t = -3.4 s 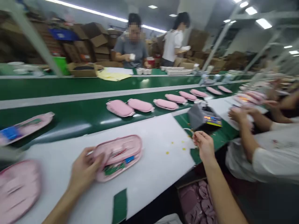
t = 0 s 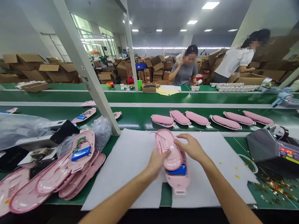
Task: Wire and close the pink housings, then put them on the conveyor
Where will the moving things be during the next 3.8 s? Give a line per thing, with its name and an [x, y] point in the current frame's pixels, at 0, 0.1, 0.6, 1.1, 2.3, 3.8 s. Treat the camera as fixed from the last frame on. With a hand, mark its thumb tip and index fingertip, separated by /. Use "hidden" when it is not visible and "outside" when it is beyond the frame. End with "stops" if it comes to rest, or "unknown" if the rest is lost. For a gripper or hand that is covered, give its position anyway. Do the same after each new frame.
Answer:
pink housing base with battery and circuit board: [178, 174] [178, 174] [173, 180] [176, 177] [162, 123] [162, 123]
pink housing lid with wires: [168, 149] [171, 157] [188, 168] [206, 167] [170, 152] [172, 156]
left hand: [170, 149]/[169, 146] [174, 162]/[173, 157] [160, 181]/[163, 176] [169, 164]/[171, 164] [166, 150]/[163, 148] [162, 158]/[164, 150]

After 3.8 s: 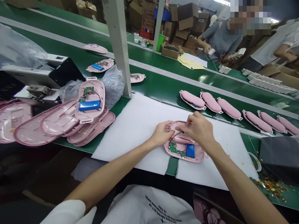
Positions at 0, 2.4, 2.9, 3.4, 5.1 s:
pink housing lid with wires: [181, 132] [185, 92] stops
pink housing base with battery and circuit board: [134, 78] [177, 129] [176, 139] [178, 136] [178, 136]
pink housing lid with wires: hidden hidden [196, 145] [197, 137] hidden
left hand: [175, 132]/[179, 125] [172, 128]/[173, 126] [174, 127]/[177, 126] [174, 126]/[176, 127] unknown

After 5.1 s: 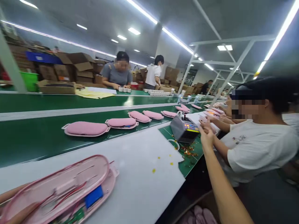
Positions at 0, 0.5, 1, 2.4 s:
right hand: [201, 126]/[202, 126] [202, 129]/[200, 132] [190, 141]/[190, 141] [54, 202]/[67, 188]

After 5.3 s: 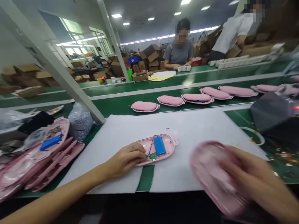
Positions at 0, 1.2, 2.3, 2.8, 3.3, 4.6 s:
pink housing base with battery and circuit board: [154, 149] [135, 155] stops
pink housing lid with wires: [219, 177] [144, 126] [138, 134] [142, 132] [146, 131] [139, 143]
left hand: [143, 159]/[148, 161] [132, 137]/[134, 138] [133, 133]/[135, 132] unknown
right hand: [194, 145]/[193, 149] [147, 128]/[158, 124] [131, 130]/[134, 128] outside/[292, 124] [277, 122]/[274, 127] [138, 145]/[141, 143]

